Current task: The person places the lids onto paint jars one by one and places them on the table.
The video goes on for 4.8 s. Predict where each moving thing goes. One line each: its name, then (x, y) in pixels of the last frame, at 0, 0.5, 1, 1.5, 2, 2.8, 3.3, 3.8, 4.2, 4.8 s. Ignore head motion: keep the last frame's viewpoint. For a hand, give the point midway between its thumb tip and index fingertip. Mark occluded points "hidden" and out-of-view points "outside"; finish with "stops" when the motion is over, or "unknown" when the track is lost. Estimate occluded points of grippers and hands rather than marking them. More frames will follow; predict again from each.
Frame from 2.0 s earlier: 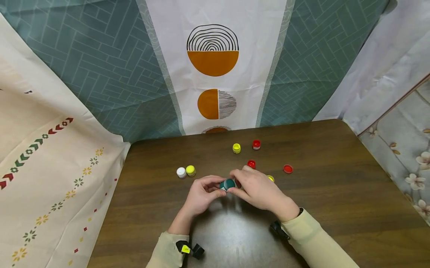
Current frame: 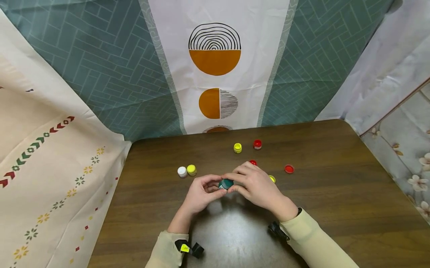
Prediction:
green paint jar: (223, 185) (212, 178) (204, 163) (203, 170) stops
green jar lid: (227, 183) (214, 176) (204, 161) (202, 167) stops
bright red paint jar: (253, 162) (253, 162) (253, 162) (253, 162) (253, 162) (253, 162) (253, 166) (234, 168) (223, 176) (222, 177)
bright red jar lid: hidden (264, 194) (264, 194) (264, 194) (264, 194) (264, 194) (264, 194) (265, 194) (263, 194) (255, 183)
left hand: (224, 186) (214, 178) (205, 163) (202, 168) (201, 169) (250, 165) (251, 166) (232, 166) (222, 175) (221, 176)
right hand: (224, 186) (237, 172) (256, 168) (256, 170) (257, 171) (272, 180) (272, 185) (260, 195) (259, 197) (255, 183)

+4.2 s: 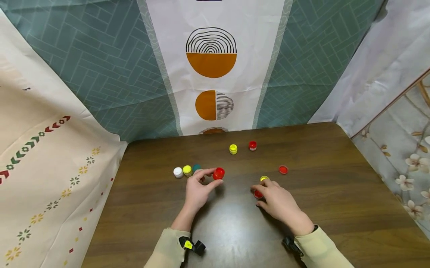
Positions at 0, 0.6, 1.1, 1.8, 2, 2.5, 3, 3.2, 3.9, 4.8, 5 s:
bright red paint jar: (218, 174) (218, 175) (219, 175) (226, 182) (225, 182) (225, 185) stops
bright red jar lid: (258, 194) (250, 182) (242, 172) (234, 178) (232, 179) (231, 182) (231, 182) (232, 182) (229, 181) (232, 184) (229, 182)
left hand: (218, 175) (217, 176) (218, 176) (224, 183) stops
right hand: (253, 197) (250, 183) (237, 171) (231, 179) (230, 181) (230, 184) (229, 184) (230, 185) (229, 177) (233, 184) (228, 183)

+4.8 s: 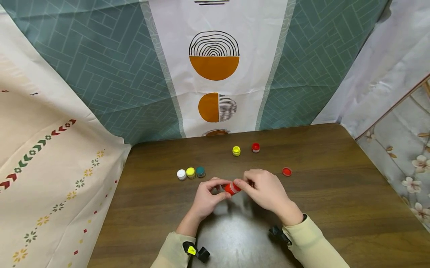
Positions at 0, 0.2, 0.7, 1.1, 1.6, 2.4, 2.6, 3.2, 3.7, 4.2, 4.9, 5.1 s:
bright red paint jar: (230, 190) (228, 187) (232, 193) (227, 189) (231, 189) (230, 187) (230, 186) (214, 177) (210, 169) stops
bright red jar lid: (236, 186) (232, 184) (237, 193) (232, 186) (236, 187) (235, 184) (234, 183) (214, 174) (210, 167) stops
left hand: (230, 189) (228, 187) (233, 194) (227, 188) (231, 191) (231, 188) (229, 186) (213, 175) (210, 168) (210, 171) (217, 162) (226, 156)
right hand: (236, 186) (231, 186) (236, 193) (231, 188) (234, 190) (233, 187) (233, 186) (256, 174) (260, 176) (257, 175) (265, 176) (268, 176)

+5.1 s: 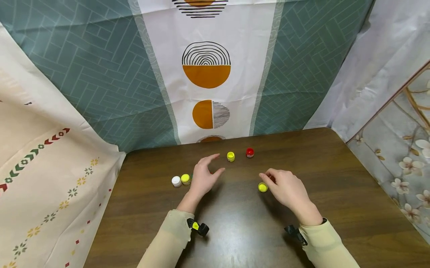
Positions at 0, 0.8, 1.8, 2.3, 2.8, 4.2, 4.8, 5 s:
yellow paint jar: (230, 156) (232, 157) (230, 170) (229, 177) (232, 177) (237, 183) stops
yellow jar lid: (263, 188) (263, 188) (261, 189) (260, 187) (258, 176) (241, 181) stops
left hand: (220, 162) (231, 157) (230, 172) (227, 179) (230, 178) (235, 184) stops
right hand: (261, 180) (263, 184) (258, 192) (256, 186) (254, 176) (240, 182) (241, 185) (241, 185)

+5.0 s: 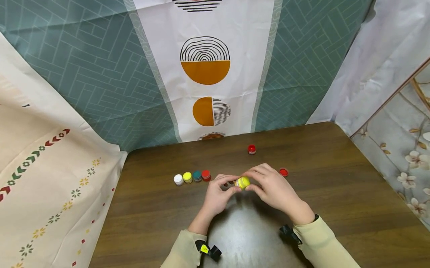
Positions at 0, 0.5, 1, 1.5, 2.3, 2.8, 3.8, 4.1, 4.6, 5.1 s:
yellow paint jar: (240, 183) (241, 188) (235, 184) (237, 186) (236, 186) (238, 183) (232, 177) (229, 174) (226, 174) (221, 174)
yellow jar lid: (245, 182) (248, 185) (240, 183) (243, 182) (239, 182) (241, 180) (233, 174) (230, 172) (226, 172) (221, 172)
left hand: (239, 184) (242, 188) (235, 183) (239, 187) (235, 185) (238, 186) (232, 176) (229, 175) (224, 174) (220, 174)
right hand: (243, 183) (247, 189) (238, 183) (241, 185) (235, 184) (237, 183) (258, 169) (269, 165) (278, 166) (279, 170)

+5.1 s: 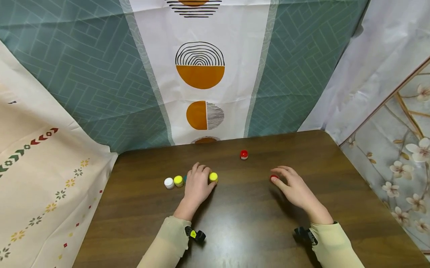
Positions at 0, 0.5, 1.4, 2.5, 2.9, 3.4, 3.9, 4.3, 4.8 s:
dark red paint jar: (244, 155) (244, 155) (244, 155) (242, 156) (241, 159) (236, 174) (234, 181) (233, 181) (233, 185)
dark red jar lid: (274, 177) (274, 177) (274, 177) (276, 179) (276, 170) (255, 168) (244, 174) (237, 178) (235, 183)
left hand: (212, 178) (208, 177) (238, 159) (243, 155) (242, 158) (237, 175) (233, 181) (232, 182) (232, 185)
right hand: (270, 175) (272, 175) (273, 175) (271, 179) (269, 170) (251, 168) (242, 176) (237, 181) (235, 184)

